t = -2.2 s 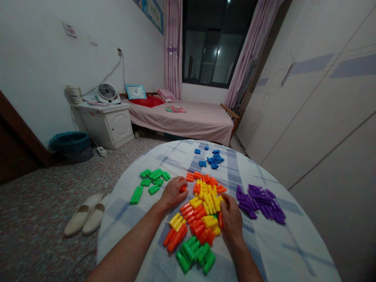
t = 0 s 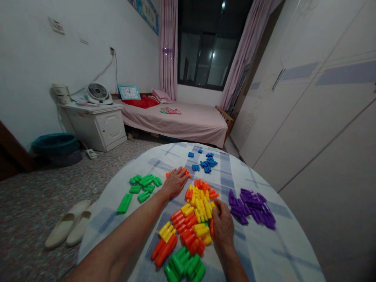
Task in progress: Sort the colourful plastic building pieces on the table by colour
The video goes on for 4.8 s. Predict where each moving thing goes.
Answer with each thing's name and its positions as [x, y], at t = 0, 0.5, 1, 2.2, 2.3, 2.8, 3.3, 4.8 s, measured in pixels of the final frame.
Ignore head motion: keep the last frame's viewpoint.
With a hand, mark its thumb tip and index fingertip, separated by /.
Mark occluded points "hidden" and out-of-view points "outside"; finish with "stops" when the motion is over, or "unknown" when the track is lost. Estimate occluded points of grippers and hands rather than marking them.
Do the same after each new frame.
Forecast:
left hand: [185, 181]/[190, 177] [194, 195]/[193, 189] [183, 182]/[184, 178] [199, 187]/[206, 181] [202, 187]/[208, 181] [191, 181]/[192, 182] [213, 193]/[215, 186] [188, 190]/[192, 186]

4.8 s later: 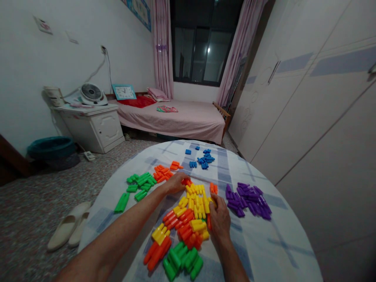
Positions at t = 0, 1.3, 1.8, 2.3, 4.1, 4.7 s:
small orange piece: [187, 182] [184, 184] [202, 191] [189, 182] hidden hidden
small yellow piece: [190, 189] [191, 188] [210, 193] [215, 193] hidden [218, 198]
left hand: [185, 187]/[190, 182] [185, 183]/[181, 183] [202, 190]/[199, 192] [187, 179]/[185, 183] [168, 179]/[172, 173] [160, 212]/[165, 205]

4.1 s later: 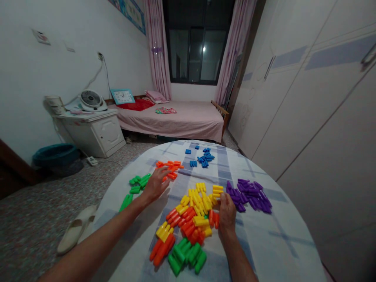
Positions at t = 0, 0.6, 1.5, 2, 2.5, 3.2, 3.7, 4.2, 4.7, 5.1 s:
small yellow piece: hidden [218, 194] [240, 226] [240, 226] [240, 226] hidden hidden hidden hidden hidden
bunch of yellow pieces: hidden hidden [196, 195] [194, 196] [212, 197] outside stops
left hand: [169, 179]/[173, 172] [163, 211]/[168, 204] stops

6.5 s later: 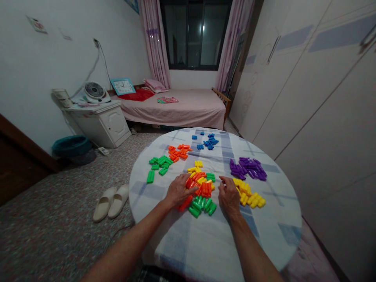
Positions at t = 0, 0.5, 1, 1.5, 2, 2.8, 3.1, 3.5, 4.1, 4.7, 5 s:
left hand: [196, 188]/[193, 176] [210, 192]/[198, 174] [207, 192]/[195, 173] [198, 188]/[193, 174] [186, 179]/[188, 175] [207, 194]/[208, 186] [205, 193]/[209, 189] [194, 179]/[195, 179] [180, 145]/[181, 145] [184, 198]/[184, 189] [186, 195]/[187, 192]

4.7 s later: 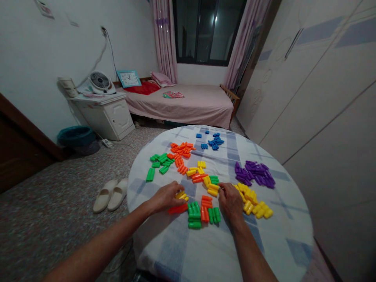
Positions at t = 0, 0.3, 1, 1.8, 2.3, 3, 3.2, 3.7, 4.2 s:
long orange building piece: [178, 208] [178, 208] [178, 208] [178, 208] [178, 208] [183, 210] [185, 203] hidden hidden
yellow three-prong piece: [183, 196] [186, 198] hidden hidden hidden [176, 159] stops
handful of orange pieces: [206, 208] [206, 208] [209, 214] [211, 198] [196, 177] hidden hidden hidden hidden
left hand: [185, 201]/[185, 191] [187, 198]/[188, 194] [214, 229]/[219, 202] [213, 207]/[214, 196] [198, 184]/[198, 177] [181, 217]/[187, 201] [186, 203]/[187, 200] [202, 183]/[201, 175] [207, 184]/[207, 175]

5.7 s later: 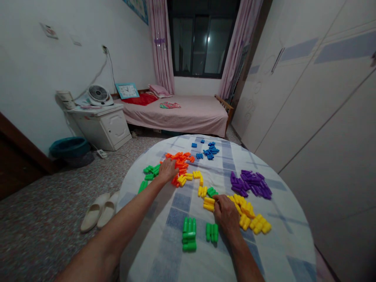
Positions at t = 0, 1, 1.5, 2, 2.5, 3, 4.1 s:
left hand: [177, 167]/[176, 163] [185, 184]/[188, 177] [193, 200]/[198, 189] [204, 181]/[203, 177] [214, 202]/[218, 190] [217, 199]/[214, 192] [216, 193]/[217, 191]
right hand: [217, 202]/[213, 199] [217, 201]/[213, 199] [217, 201]/[212, 199] [217, 202]/[212, 199] [220, 198]/[218, 191] [220, 198]/[217, 192] [222, 198]/[220, 191]

